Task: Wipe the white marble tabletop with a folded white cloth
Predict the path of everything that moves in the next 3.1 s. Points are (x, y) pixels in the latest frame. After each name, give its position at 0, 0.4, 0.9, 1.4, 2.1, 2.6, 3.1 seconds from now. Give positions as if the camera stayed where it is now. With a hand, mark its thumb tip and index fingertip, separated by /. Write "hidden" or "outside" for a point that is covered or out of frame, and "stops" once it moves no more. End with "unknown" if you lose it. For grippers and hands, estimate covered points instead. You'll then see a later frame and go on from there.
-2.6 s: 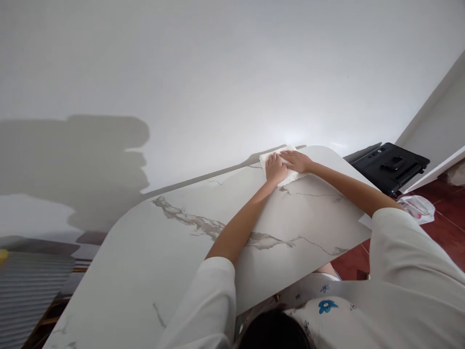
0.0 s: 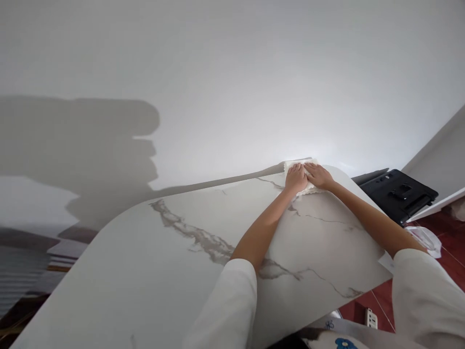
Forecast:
folded white cloth: (302, 176) (263, 186) (192, 203) (128, 234) outside outside (151, 253)
left hand: (304, 174)/(303, 165) (261, 183)/(262, 173) (185, 195)/(192, 188) (121, 227)/(134, 211) outside outside/(97, 323) (143, 245)/(150, 226)
right hand: (306, 175)/(303, 165) (264, 185)/(261, 174) (187, 204)/(190, 189) (116, 239)/(130, 217) outside outside/(94, 339) (141, 258)/(145, 233)

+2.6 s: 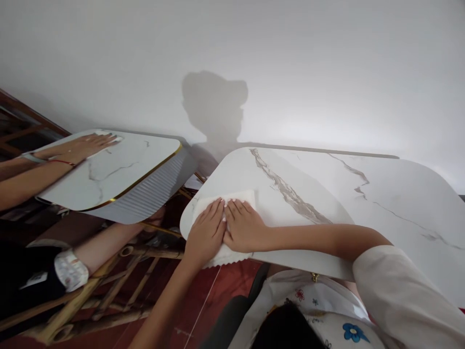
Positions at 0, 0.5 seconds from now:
folded white cloth: (225, 227) (248, 179)
left hand: (222, 220)/(225, 200) (245, 171)/(249, 162)
right hand: (223, 232)/(226, 206) (244, 178)/(247, 165)

